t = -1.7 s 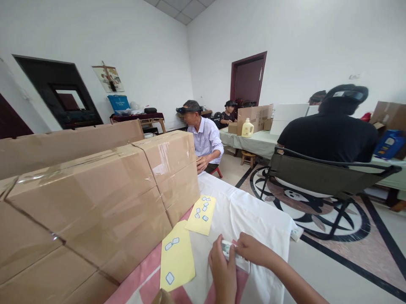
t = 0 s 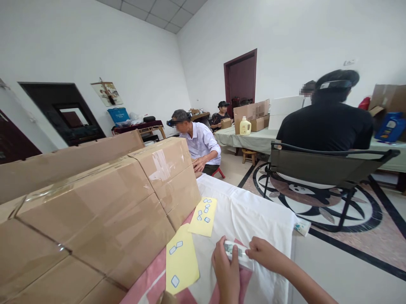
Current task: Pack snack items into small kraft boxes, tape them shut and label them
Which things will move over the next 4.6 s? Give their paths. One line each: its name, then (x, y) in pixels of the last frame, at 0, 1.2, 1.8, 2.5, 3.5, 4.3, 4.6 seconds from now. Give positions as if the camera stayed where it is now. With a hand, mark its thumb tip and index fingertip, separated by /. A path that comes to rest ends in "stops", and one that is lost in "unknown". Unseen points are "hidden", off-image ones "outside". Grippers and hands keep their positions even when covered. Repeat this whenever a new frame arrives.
right hand: (249, 252)/(256, 254) (247, 255)/(261, 259) (245, 255)/(259, 262) (251, 260)/(258, 262) (247, 260)/(261, 260) (247, 258)/(260, 265) (251, 254)/(259, 263)

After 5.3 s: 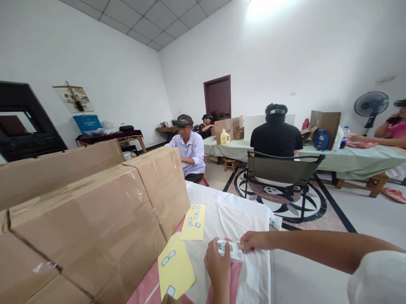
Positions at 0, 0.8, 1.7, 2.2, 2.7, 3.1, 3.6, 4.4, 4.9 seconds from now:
small kraft box: (170, 301) (170, 301) (170, 301) (170, 301) outside outside outside outside outside
strip of clear tape: hidden (244, 243) outside outside outside outside outside outside outside
right hand: (244, 252)/(246, 251) (244, 251)/(250, 249) outside outside outside outside outside outside outside

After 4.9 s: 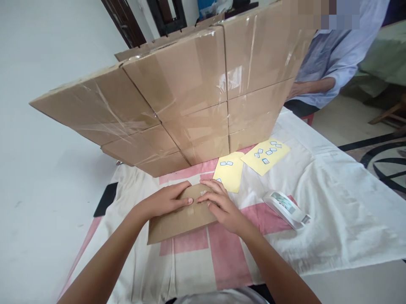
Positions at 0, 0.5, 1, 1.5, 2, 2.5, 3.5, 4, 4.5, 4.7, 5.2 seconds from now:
small kraft box: (184, 213) (183, 216) (191, 211) (190, 210) (221, 190) stops
left hand: (194, 199)/(191, 197) (192, 203)/(191, 194) (190, 204)/(190, 191) (190, 204)/(190, 192) (224, 219)/(226, 213) (257, 176)/(265, 166) stops
right hand: (210, 204)/(197, 205) (239, 185)/(232, 177) (270, 162)/(263, 160) (266, 162)/(263, 164) (265, 160)/(264, 162) (266, 163)/(263, 165) (269, 162)/(266, 164) stops

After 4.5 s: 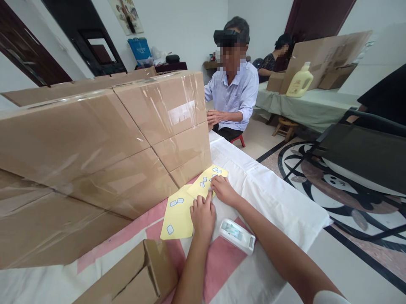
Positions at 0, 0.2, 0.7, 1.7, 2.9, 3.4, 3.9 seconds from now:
blue-bordered white label sticker: (211, 190) (211, 190) (211, 190) (211, 190) (211, 190) (211, 190) (209, 199)
left hand: (208, 203)/(210, 191) (209, 204)/(211, 193) (208, 204)/(211, 193) (208, 203)/(212, 194) (204, 201)/(209, 203) (208, 200)/(204, 192) (207, 200)/(208, 199)
right hand: (214, 187)/(212, 189) (214, 186)/(212, 189) (215, 185)/(212, 188) (216, 184)/(215, 186) (216, 184)/(215, 186) (216, 188)/(215, 190) (211, 195)/(209, 199)

